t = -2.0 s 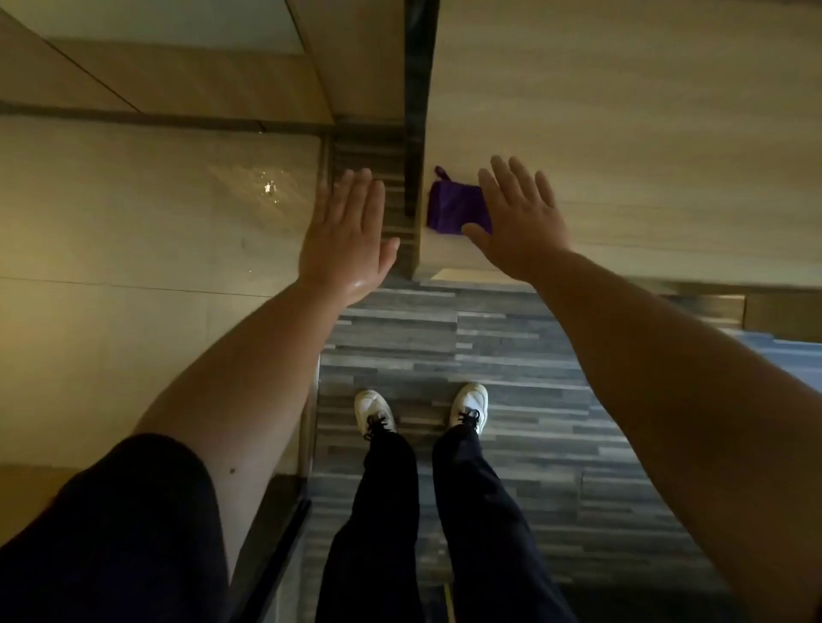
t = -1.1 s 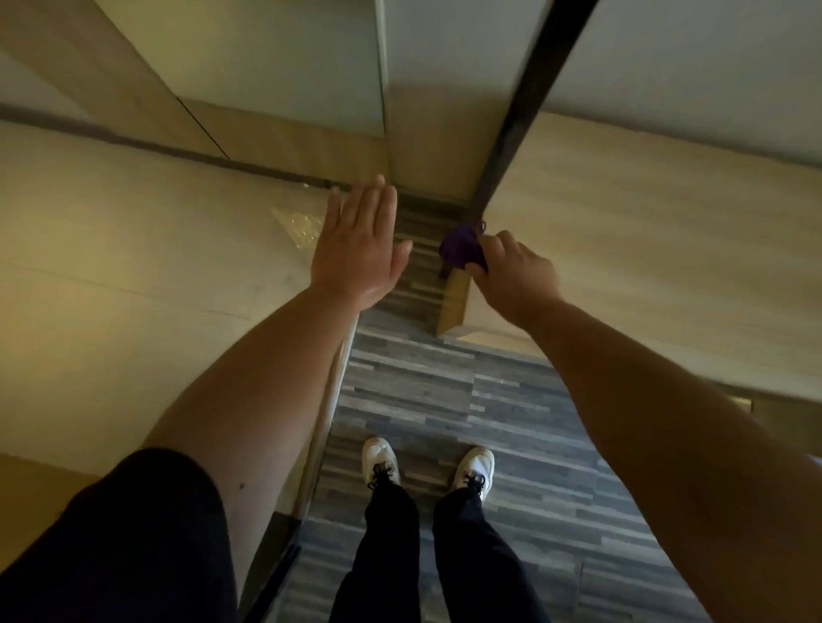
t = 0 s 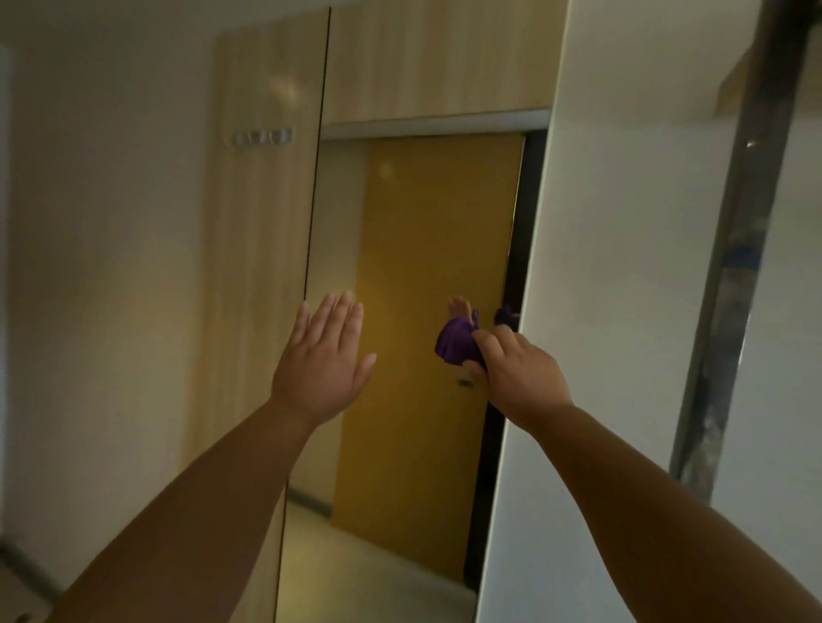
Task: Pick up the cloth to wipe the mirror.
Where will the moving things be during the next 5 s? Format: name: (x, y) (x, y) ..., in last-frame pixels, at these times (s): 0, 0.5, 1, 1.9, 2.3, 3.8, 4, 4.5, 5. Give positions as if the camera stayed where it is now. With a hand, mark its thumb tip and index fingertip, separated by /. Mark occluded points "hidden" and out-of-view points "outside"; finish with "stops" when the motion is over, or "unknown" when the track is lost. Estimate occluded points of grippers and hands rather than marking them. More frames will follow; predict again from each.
purple cloth: (460, 342) (461, 249) (483, 160) (481, 184) (477, 333) (438, 321) (432, 293) (421, 103) (396, 238)
left hand: (371, 350)/(349, 306) (400, 276)/(380, 244) (405, 232)/(395, 205) (407, 211)/(396, 180) (408, 212)/(396, 180) (397, 210)/(393, 183) (365, 198)/(354, 173) (356, 204)/(343, 179) (357, 204)/(344, 178)
right hand: (470, 364)/(481, 344) (470, 266)/(479, 249) (492, 167)/(507, 149) (490, 192)/(494, 173) (474, 345)/(473, 327) (442, 334)/(437, 315) (441, 306)/(434, 283) (429, 110)/(433, 95) (407, 255)/(401, 231)

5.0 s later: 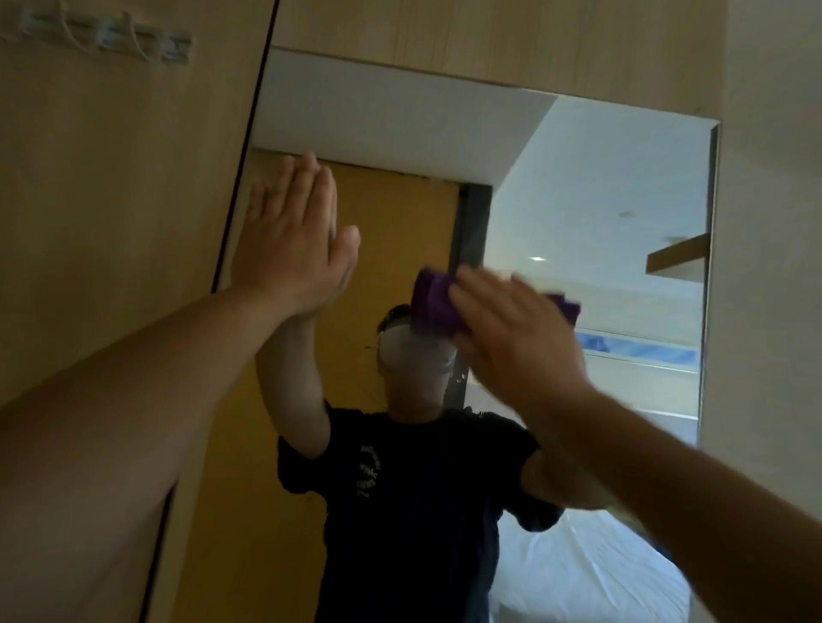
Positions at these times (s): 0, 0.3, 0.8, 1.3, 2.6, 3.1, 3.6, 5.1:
purple cloth: (450, 304) (446, 471) (481, 85) (431, 82) (349, 24) (277, 157) (288, 469) (644, 408)
left hand: (352, 221)/(319, 164) (350, 223)/(318, 166) (350, 223)/(319, 168) (292, 210)/(266, 159) (212, 200)/(206, 152) (208, 198)/(202, 149) (212, 202)/(203, 152) (413, 542)/(385, 469)
right hand: (460, 339)/(455, 290) (445, 503)/(430, 453) (498, 112)/(501, 67) (443, 94)/(446, 62) (367, 46)/(366, 12) (294, 179)/(286, 139) (241, 525)/(207, 489) (651, 431)/(660, 389)

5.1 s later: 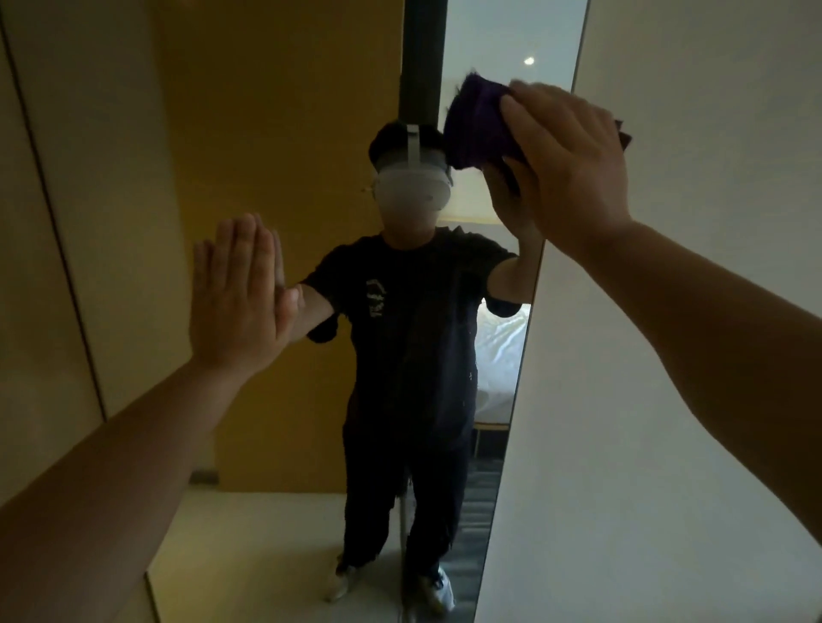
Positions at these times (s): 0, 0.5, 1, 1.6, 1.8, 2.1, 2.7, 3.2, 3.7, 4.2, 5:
purple cloth: (491, 122) (433, 420) (425, 182) (369, 399) (369, 439) (341, 318) (265, 227) (281, 437) (130, 55) (149, 305) (50, 69)
left hand: (292, 278)/(259, 222) (291, 282)/(260, 222) (289, 282)/(261, 224) (286, 281)/(263, 226) (288, 282)/(266, 227) (215, 267)/(189, 204) (146, 243)/(112, 178) (149, 245)/(126, 185) (53, 228)/(19, 166) (14, 219)/outside (15, 219)/outside
right hand: (496, 147)/(507, 98) (452, 426)/(427, 408) (439, 209)/(439, 159) (385, 407)/(355, 383) (379, 457)/(348, 434) (364, 331)/(347, 298) (301, 250)/(259, 201) (304, 450)/(264, 422) (172, 94)/(136, 27) (194, 323)/(139, 284) (61, 76)/(57, 33)

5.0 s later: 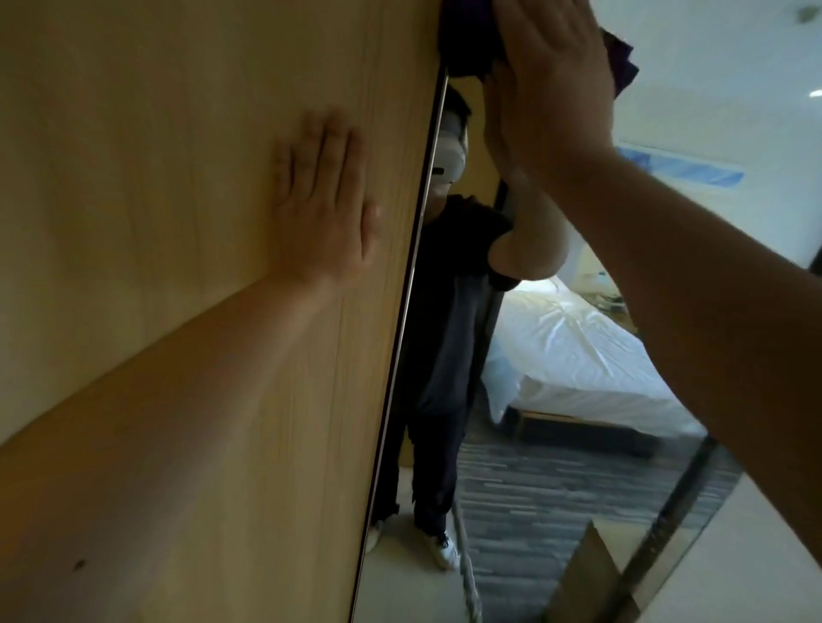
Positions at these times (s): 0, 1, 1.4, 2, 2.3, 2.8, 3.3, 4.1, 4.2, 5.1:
purple cloth: (482, 36) (433, 510) (576, 491) (677, 480) (662, 536) (718, 443) (589, 551) (711, 449) (658, 433) (542, 609)
left hand: (374, 192)/(351, 125) (372, 200)/(340, 166) (499, 378)/(483, 322) (522, 497)/(521, 454) (510, 526)/(499, 485) (503, 521)/(493, 481) (512, 529)/(496, 485) (505, 517)/(496, 479) (504, 518)/(496, 480) (510, 531)/(498, 484)
right hand: (506, 47)/outside (473, 521)/(441, 490) (598, 499)/(591, 471) (683, 495)/(692, 472) (674, 560)/(673, 519) (732, 462)/(737, 433) (605, 557)/(600, 544) (726, 474)/(735, 439) (676, 448)/(683, 418) (557, 616)/(546, 598)

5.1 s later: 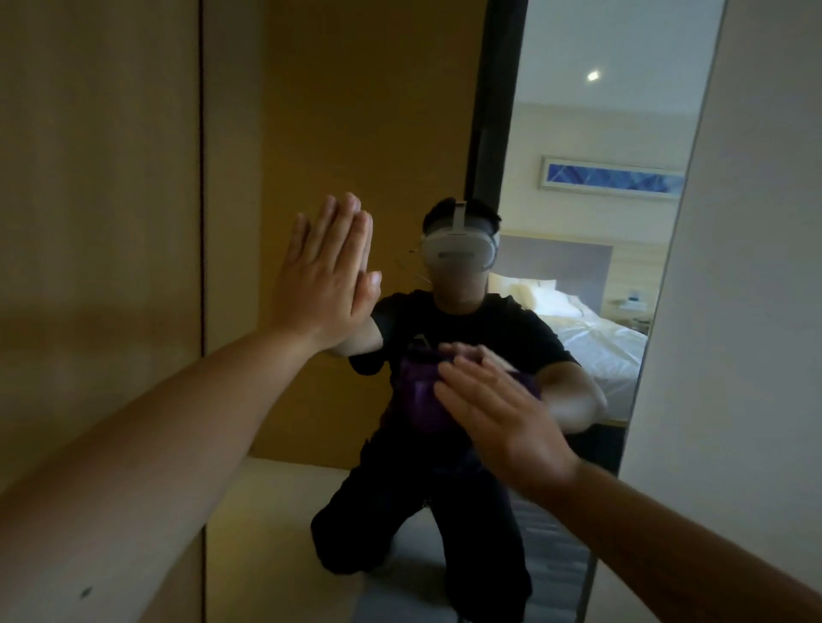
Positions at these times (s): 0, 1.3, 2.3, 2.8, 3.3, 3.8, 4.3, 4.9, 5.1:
purple cloth: (434, 396) (308, 469) (249, 353) (226, 200) (202, 187) (217, 495) (287, 536) (443, 604) (475, 527)
left hand: (377, 265)/(362, 210) (244, 248)/(224, 191) (178, 248)/(154, 195) (177, 247)/(157, 198) (173, 248)/(159, 199) (172, 250)/(153, 198) (173, 252)/(150, 199) (321, 527)/(318, 479) (320, 524)/(315, 477)
right hand: (458, 406)/(439, 378) (325, 478)/(302, 456) (283, 371)/(255, 341) (266, 231)/(237, 187) (251, 208)/(210, 164) (241, 519)/(208, 491) (314, 544)/(288, 516) outside/(446, 586) (498, 540)/(485, 516)

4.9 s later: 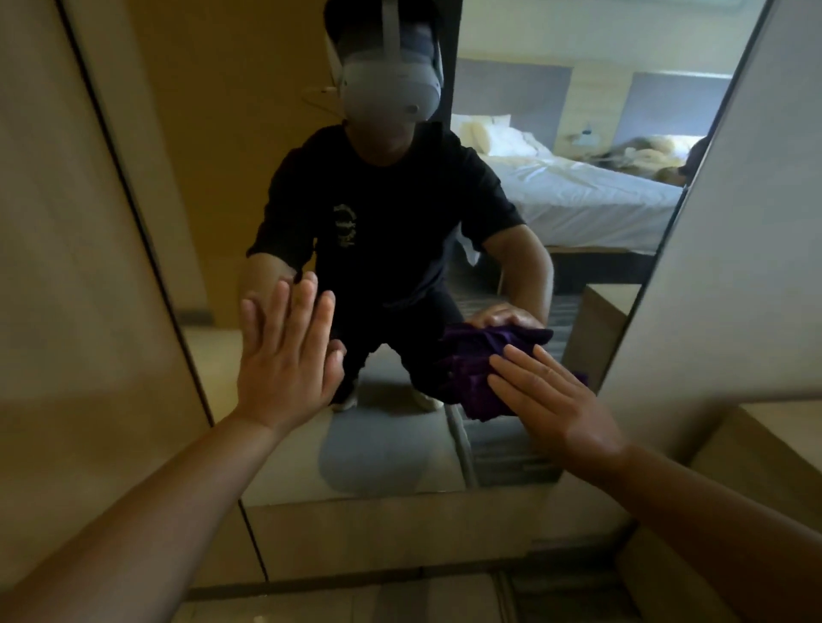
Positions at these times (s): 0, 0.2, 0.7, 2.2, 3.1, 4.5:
purple cloth: (488, 385) (519, 309) (541, 274) (415, 469) (310, 408) (257, 508)
left hand: (340, 341)/(328, 287) (337, 340)/(321, 288) (338, 340)/(319, 285) (292, 329)/(277, 273) (206, 298)/(177, 238) (113, 278)/(69, 222)
right hand: (512, 399)/(492, 368) (542, 318)/(535, 292) (560, 279)/(561, 252) (455, 472)/(408, 462) (344, 409)/(311, 394) (309, 510)/(254, 497)

